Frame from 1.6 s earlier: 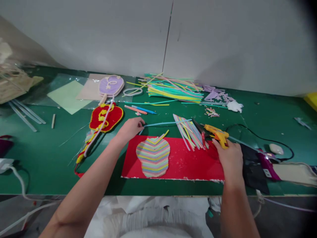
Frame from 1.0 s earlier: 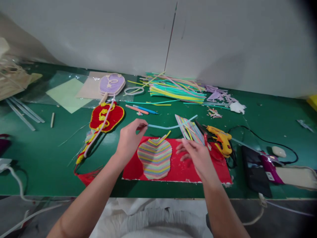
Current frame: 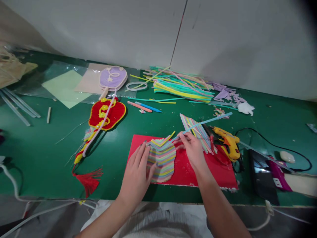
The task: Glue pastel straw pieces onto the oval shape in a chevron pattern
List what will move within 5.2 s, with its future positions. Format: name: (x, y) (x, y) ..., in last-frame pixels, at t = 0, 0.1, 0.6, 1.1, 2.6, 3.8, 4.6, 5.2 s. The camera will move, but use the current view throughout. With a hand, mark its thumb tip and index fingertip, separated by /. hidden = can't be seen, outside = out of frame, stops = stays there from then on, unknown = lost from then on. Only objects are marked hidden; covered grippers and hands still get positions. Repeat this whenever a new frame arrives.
light blue pipe cleaner: (188, 130) (188, 130) (186, 131) (186, 131) (178, 134) stops
left hand: (153, 164)/(152, 147) (156, 166)/(154, 149) (159, 166)/(158, 150) (160, 166)/(161, 150) (161, 166)/(161, 150) (160, 165)/(161, 150) (156, 161)/(154, 146) (145, 144)/(149, 140)
right hand: (180, 134)/(178, 137) (180, 133)/(178, 136) (179, 134)/(178, 136) (179, 134)/(178, 136) (169, 157)/(169, 141) (168, 159)/(164, 144) (167, 159)/(164, 144) (166, 163)/(164, 145)

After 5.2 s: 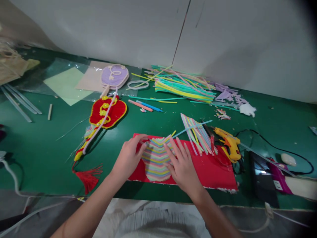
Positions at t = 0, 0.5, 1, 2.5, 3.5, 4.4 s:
left hand: (145, 143)/(149, 139) (147, 138)/(149, 139) (148, 138)/(149, 139) (148, 135)/(150, 136) (150, 138)/(149, 139) (165, 158)/(170, 145)
right hand: (165, 162)/(164, 144) (158, 167)/(158, 148) stops

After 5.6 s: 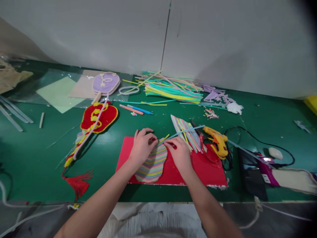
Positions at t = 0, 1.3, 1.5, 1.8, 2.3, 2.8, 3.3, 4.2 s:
left hand: (156, 139)/(157, 141) (157, 159)/(159, 146) stops
right hand: (166, 142)/(165, 143) (165, 156)/(161, 142) (162, 157)/(161, 142) (168, 150)/(162, 142) (164, 144)/(162, 143) (168, 142)/(165, 141) (168, 148)/(161, 143) (164, 151)/(159, 142)

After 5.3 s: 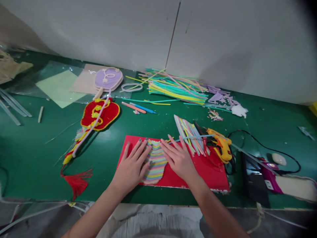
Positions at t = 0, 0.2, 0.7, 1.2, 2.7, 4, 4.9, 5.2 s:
left hand: (149, 163)/(153, 147) (148, 162)/(151, 145) (138, 155)/(141, 144) (146, 161)/(152, 150) (149, 163)/(156, 150) (143, 158)/(147, 144) stops
right hand: (165, 154)/(158, 144) (165, 154)/(158, 144) (172, 151)/(166, 145) (163, 157)/(157, 149) (163, 162)/(161, 147) (183, 124)/(180, 123) (186, 102)/(184, 102) (177, 116)/(175, 111)

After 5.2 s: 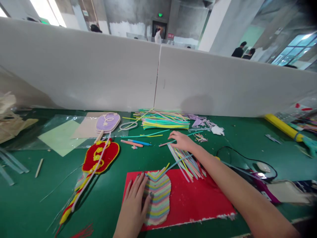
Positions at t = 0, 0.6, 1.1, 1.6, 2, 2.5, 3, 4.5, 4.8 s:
short pink pipe cleaner: (167, 143) (153, 154) (152, 194) (157, 182) (156, 184) (157, 183) stops
left hand: (148, 194)/(149, 177) (141, 190)/(144, 178) (151, 200)/(153, 201) (139, 192)/(139, 177) (153, 202)/(152, 181) (154, 201)/(152, 181) (157, 202)/(153, 181) stops
right hand: (171, 144)/(169, 140) (158, 163)/(151, 162) (163, 199)/(160, 199) (161, 184)/(162, 188) (159, 183)/(160, 188) (159, 183)/(160, 187) (159, 184)/(159, 187) (162, 185)/(157, 183) (163, 184)/(157, 184)

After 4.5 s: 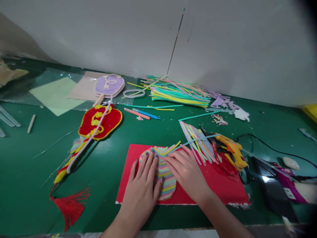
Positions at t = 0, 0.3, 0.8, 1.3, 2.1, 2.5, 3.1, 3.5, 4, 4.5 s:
right hand: (168, 162)/(162, 160) (170, 162)/(162, 160) (170, 158)/(163, 160) (183, 153)/(178, 152) (180, 165)/(174, 152) (174, 172)/(172, 154) (171, 176)/(171, 153) (170, 175)/(169, 153) (170, 176)/(166, 156) (168, 177)/(167, 156)

